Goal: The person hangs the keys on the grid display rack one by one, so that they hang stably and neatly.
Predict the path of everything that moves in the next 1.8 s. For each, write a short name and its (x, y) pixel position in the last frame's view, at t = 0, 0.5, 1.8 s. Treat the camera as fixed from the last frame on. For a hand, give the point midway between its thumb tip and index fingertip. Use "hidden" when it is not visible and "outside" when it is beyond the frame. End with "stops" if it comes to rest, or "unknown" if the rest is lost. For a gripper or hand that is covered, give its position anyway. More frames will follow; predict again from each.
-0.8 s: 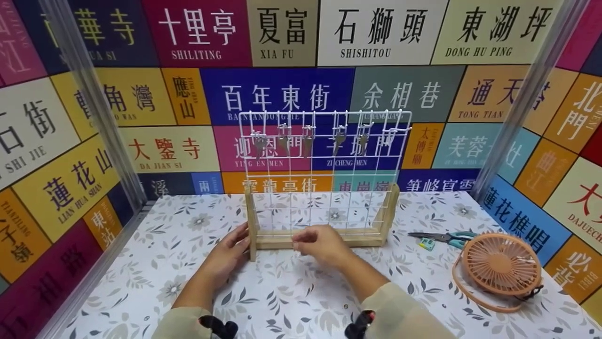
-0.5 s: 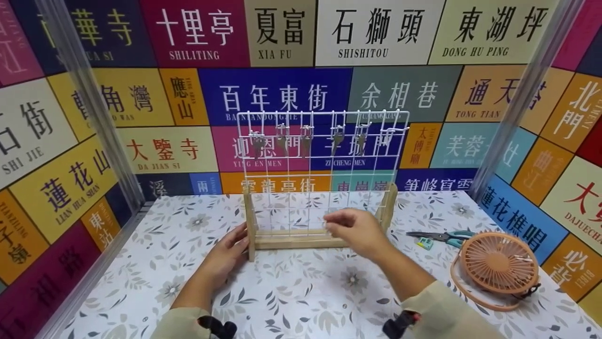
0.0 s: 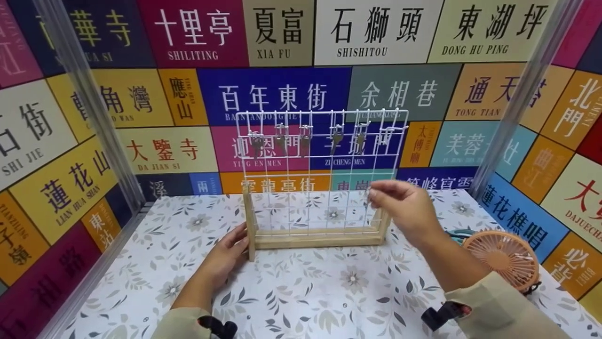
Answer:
small metal key: (370, 197) (406, 141) (387, 139)
right hand: (375, 186) (415, 127) (398, 165)

